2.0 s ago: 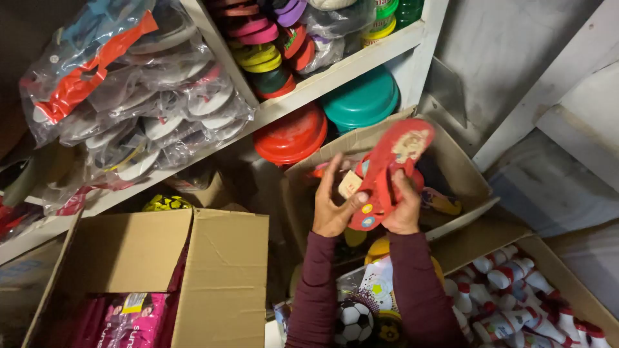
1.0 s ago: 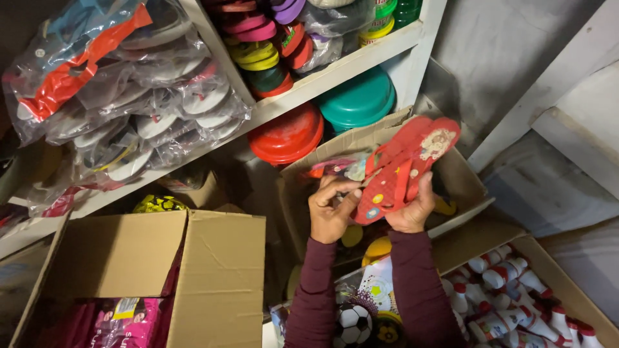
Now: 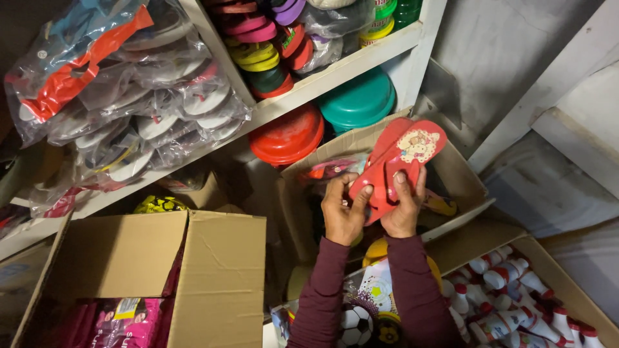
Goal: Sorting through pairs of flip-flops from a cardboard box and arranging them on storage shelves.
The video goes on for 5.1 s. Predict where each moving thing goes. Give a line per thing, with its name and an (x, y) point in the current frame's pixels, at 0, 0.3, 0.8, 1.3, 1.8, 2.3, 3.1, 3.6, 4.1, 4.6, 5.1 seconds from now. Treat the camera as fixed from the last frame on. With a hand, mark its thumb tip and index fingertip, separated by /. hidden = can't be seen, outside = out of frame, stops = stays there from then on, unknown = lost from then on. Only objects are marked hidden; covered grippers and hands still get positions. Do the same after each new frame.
pair of red cartoon-print flip-flops: (398, 166) (397, 165) (389, 165) (381, 171) (382, 183) (380, 190) (373, 195) (363, 190) (353, 175) (333, 196) (337, 194)
left hand: (368, 188)/(355, 178) (367, 186)/(358, 179) (350, 185)/(351, 180) (342, 178)/(347, 186) (353, 188)/(344, 197) (363, 195)/(340, 207) (341, 187)/(332, 208) (333, 181)/(326, 205) (305, 171)/(301, 157) (281, 169)/(284, 165) (274, 172)/(282, 165)
right hand: (402, 176)/(414, 158) (406, 177)/(413, 157) (399, 173)/(406, 156) (391, 175)/(388, 156) (420, 170)/(395, 150) (431, 164)/(398, 155) (428, 164)/(402, 155) (400, 170)/(397, 166) (395, 175)/(399, 172) (372, 176)/(363, 187) (396, 177)/(372, 182)

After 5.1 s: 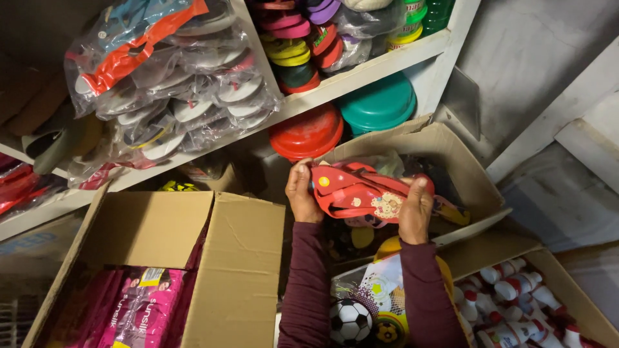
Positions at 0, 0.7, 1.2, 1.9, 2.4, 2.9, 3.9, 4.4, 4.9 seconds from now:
pair of red cartoon-print flip-flops: (362, 192) (366, 193) (367, 195) (367, 203) (363, 197) (360, 162) (375, 126) outside outside
left hand: (303, 166)/(310, 160) (306, 170)/(319, 165) (316, 168)/(319, 157) (336, 190)/(338, 177) (329, 178)/(329, 172) (320, 173)/(320, 168) (328, 151)/(330, 151) outside outside
right hand: (423, 180)/(397, 183) (430, 181)/(407, 185) (413, 175)/(402, 180) (403, 183)/(400, 182) (395, 188)/(396, 175) (359, 184)/(370, 167) (384, 156)/(401, 120) (371, 11)/outside outside

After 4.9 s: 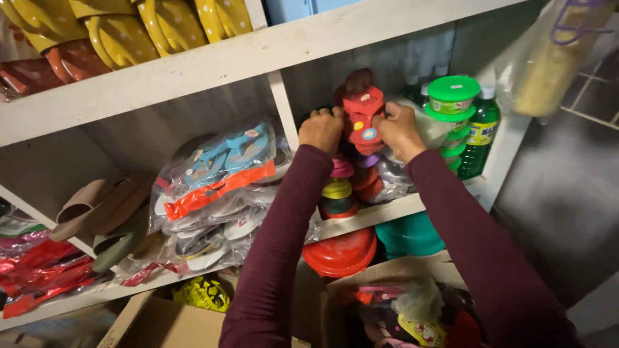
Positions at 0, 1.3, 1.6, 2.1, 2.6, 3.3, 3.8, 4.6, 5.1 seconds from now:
pair of red cartoon-print flip-flops: (365, 118) (361, 119) (350, 118) (354, 115) (358, 113) hidden hidden hidden hidden
red flip-flop with multicolour stripes: (464, 331) (464, 331) (464, 331) (464, 331) (464, 331) (464, 331) (460, 328) (484, 324) (444, 257)
left hand: (334, 125)/(333, 118) (330, 130)/(324, 125) (340, 148)/(337, 129) (356, 148)/(356, 114) (356, 144)/(358, 116) (419, 295)/(418, 275) (408, 314)/(406, 304) (393, 309)/(389, 296) (442, 334)/(410, 279)
right hand: (372, 118)/(370, 112) (377, 111)/(376, 108) (361, 115)/(358, 111) (371, 102)/(368, 123) (378, 112)/(376, 118) (453, 332)/(445, 324) (466, 345)/(465, 341) outside (434, 328)/(430, 299)

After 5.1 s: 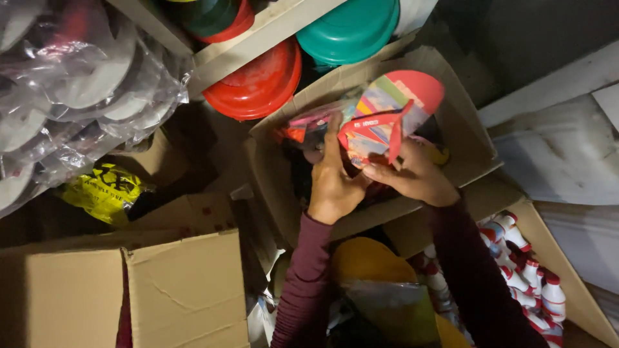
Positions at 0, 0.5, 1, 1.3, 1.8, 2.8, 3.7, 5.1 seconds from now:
red flip-flop with multicolour stripes: (390, 116) (302, 89) (288, 85) (292, 82) (311, 80) (330, 73) (334, 130) hidden
red flip-flop with multicolour stripes: hidden hidden hidden hidden hidden hidden (407, 166) (363, 179)
left hand: (378, 172)/(335, 114) (326, 152)/(318, 137) (291, 144)/(305, 149) (292, 144)/(303, 144) (297, 145)/(315, 157) (315, 140)/(307, 137) (319, 150)/(324, 152) (296, 177)/(306, 160)
right hand: (368, 168)/(363, 132) (384, 147)/(382, 135) (354, 177)/(349, 162) (353, 174)/(350, 159) (376, 176)/(373, 160) (377, 152)/(376, 141) (409, 162)/(419, 149) (407, 126)/(395, 115)

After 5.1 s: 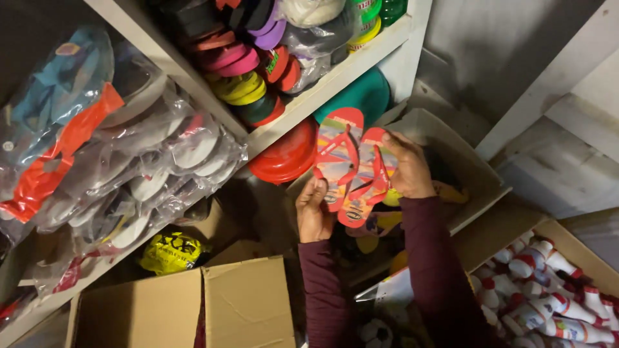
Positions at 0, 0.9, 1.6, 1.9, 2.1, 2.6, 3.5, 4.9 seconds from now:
red flip-flop with multicolour stripes: (338, 157) (348, 162) (335, 162) (377, 177) (382, 175) (353, 168) (350, 214) (351, 224)
red flip-flop with multicolour stripes: (368, 179) (384, 173) (384, 181) (394, 188) (397, 188) (389, 178) (372, 220) (374, 231)
left hand: (321, 182)/(326, 171) (349, 195)/(344, 174) (330, 180)/(339, 177) (366, 190)/(367, 187) (375, 188)/(372, 177) (341, 191)/(329, 173) (314, 180)/(309, 164) (316, 181)/(315, 170)
right hand: (387, 136)/(379, 132) (405, 131)/(396, 124) (396, 133)/(379, 128) (417, 125)/(384, 126) (429, 125)/(389, 122) (412, 126)/(392, 131) (341, 161)/(325, 169) (338, 162)/(326, 169)

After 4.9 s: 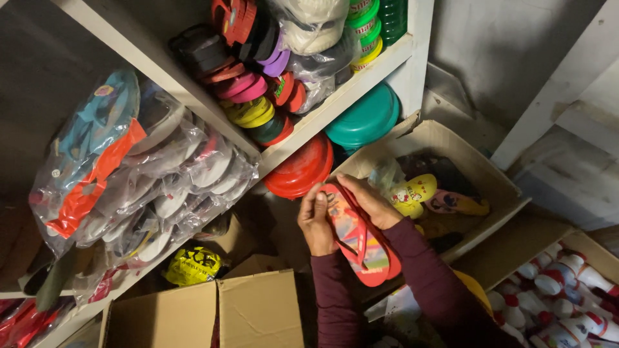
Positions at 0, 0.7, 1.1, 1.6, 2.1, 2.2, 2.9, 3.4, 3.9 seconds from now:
red flip-flop with multicolour stripes: (357, 235) (349, 219) (369, 183) (371, 194) (378, 183) (377, 180) (384, 182) (356, 183) (366, 186)
red flip-flop with multicolour stripes: (380, 242) (366, 233) hidden hidden hidden hidden (388, 192) (362, 201) (370, 202)
left hand: (322, 194)/(321, 184) (314, 193)/(311, 181) (339, 195)/(347, 184) (339, 198)/(351, 203) (341, 198)/(344, 187) (352, 201)/(342, 183) (360, 207)/(348, 189) (323, 197)/(310, 184) (323, 195)/(326, 192)
right hand: (343, 175)/(331, 182) (342, 180)/(336, 173) (392, 149)/(379, 148) (393, 153)/(388, 147) (415, 143)/(413, 144) (418, 142)/(416, 144) (428, 145)/(423, 152) (396, 153)/(389, 139) (403, 148)/(401, 148)

